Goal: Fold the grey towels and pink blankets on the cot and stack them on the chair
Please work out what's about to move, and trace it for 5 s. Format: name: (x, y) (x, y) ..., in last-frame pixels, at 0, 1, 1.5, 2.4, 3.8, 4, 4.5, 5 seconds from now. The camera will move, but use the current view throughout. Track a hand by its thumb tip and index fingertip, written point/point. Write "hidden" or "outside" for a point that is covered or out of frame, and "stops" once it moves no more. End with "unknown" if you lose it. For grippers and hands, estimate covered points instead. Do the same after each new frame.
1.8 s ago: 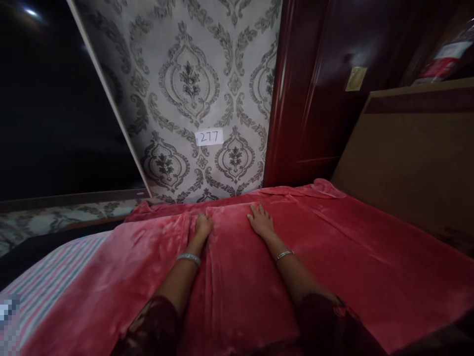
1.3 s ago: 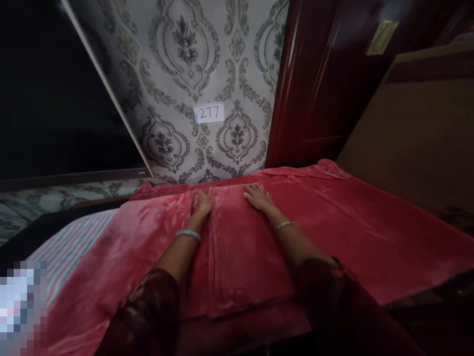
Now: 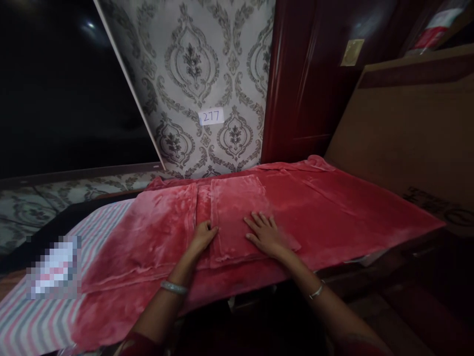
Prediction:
left hand: (217, 229)/(216, 229) (213, 191)/(213, 184) (214, 187)/(215, 185) (217, 216)/(211, 204) (225, 254)/(228, 238) (237, 228)/(240, 218) (240, 212)/(233, 200) (235, 192)/(230, 184)
right hand: (246, 235)/(244, 220) (241, 181)/(243, 175) (239, 184)/(242, 180) (241, 184)/(243, 181) (243, 246)/(236, 234) (260, 221)/(250, 212) (249, 210)/(247, 199) (247, 185)/(243, 177)

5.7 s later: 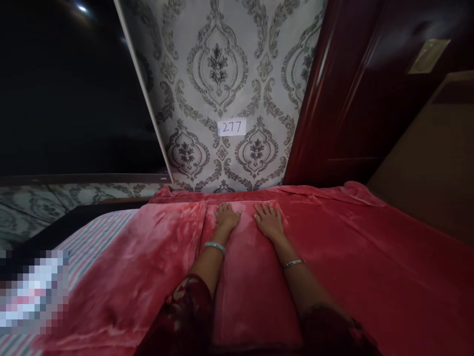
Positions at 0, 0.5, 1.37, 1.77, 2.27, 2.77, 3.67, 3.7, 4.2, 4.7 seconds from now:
left hand: (238, 210)/(229, 205) (238, 233)/(233, 218) (164, 215)/(163, 207) (165, 216)/(163, 210) (167, 217)/(163, 209) (159, 222)/(163, 215) (135, 341)/(152, 301) (133, 341)/(150, 303) (139, 334)/(154, 302) (124, 342)/(139, 329)
right hand: (255, 215)/(256, 206) (246, 221)/(245, 211) unknown

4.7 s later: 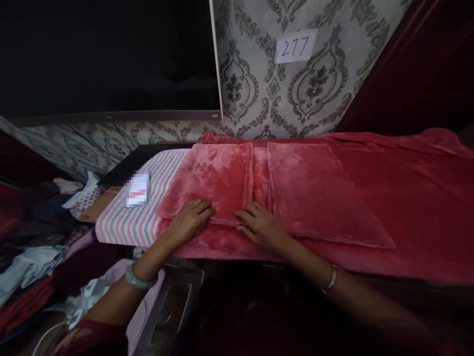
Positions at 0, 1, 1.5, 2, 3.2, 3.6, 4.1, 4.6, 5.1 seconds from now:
left hand: (208, 216)/(215, 213) (226, 213)/(236, 214) (225, 216)/(236, 212) (238, 223)/(242, 219) (210, 155)/(203, 149) (208, 178)/(206, 166) (208, 200)/(208, 181) (208, 199)/(207, 188) (249, 198)/(247, 185)
right hand: (239, 224)/(234, 216) (245, 143)/(247, 144) (244, 143)/(244, 144) (244, 138)/(246, 142) (228, 158)/(237, 148) (220, 184)/(225, 166) (228, 210)/(230, 187) (246, 235)/(240, 211) (280, 219)/(279, 201)

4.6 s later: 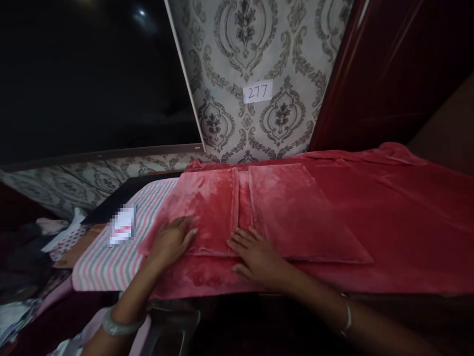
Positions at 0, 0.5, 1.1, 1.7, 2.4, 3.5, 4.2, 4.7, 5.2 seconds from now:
left hand: (194, 230)/(194, 218) (235, 225)/(234, 211) (259, 229)/(257, 235) (257, 220)/(254, 228) (257, 234)/(258, 209) (261, 217)/(257, 195) (257, 169)/(251, 159) (260, 167)/(252, 154) (274, 175)/(263, 166)
right hand: (231, 266)/(226, 240) (266, 245)/(265, 225) (340, 234)/(336, 221) (338, 227)/(339, 211) (334, 237)/(340, 215) (254, 255)/(258, 220) (259, 245)/(251, 227) unknown

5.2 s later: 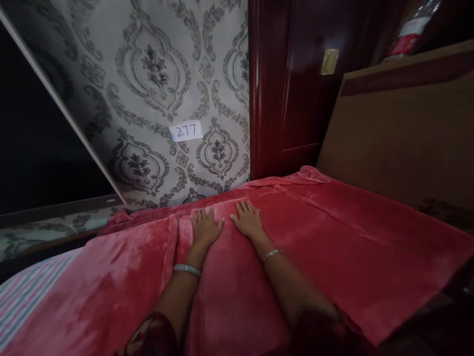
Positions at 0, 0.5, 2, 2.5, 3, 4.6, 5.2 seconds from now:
folded pink fleece blanket: (178, 287) (178, 287) (178, 287) (178, 287) (172, 300) (214, 272) (233, 262)
left hand: (221, 219)/(210, 209) (221, 220)/(209, 212) (81, 322)/(80, 299) outside outside (209, 208)/(210, 207) (243, 192)/(241, 189)
right hand: (231, 212)/(237, 202) (231, 219)/(234, 209) (305, 295)/(299, 269) (301, 298)/(299, 270) (299, 301)/(298, 268) (236, 318)/(233, 264) (296, 289)/(285, 260)

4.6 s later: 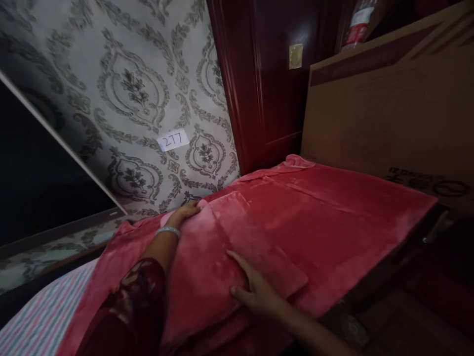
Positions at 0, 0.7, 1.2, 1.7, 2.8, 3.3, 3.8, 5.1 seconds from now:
folded pink fleece blanket: (215, 262) (230, 252) (237, 254) (238, 251) (173, 228) (211, 273) stops
left hand: (203, 208)/(205, 207) (232, 189)/(231, 186) (238, 194)/(234, 194) (231, 179)/(225, 181) (56, 291)/(49, 281) outside (206, 285)/(194, 251) (179, 232)/(177, 229)
right hand: (233, 293)/(228, 252) (279, 261)/(271, 241) (285, 266)/(283, 240) (279, 272)/(278, 243) (275, 211)/(260, 195) (298, 296)/(282, 283) (226, 258)/(224, 229) (227, 216)/(230, 210)

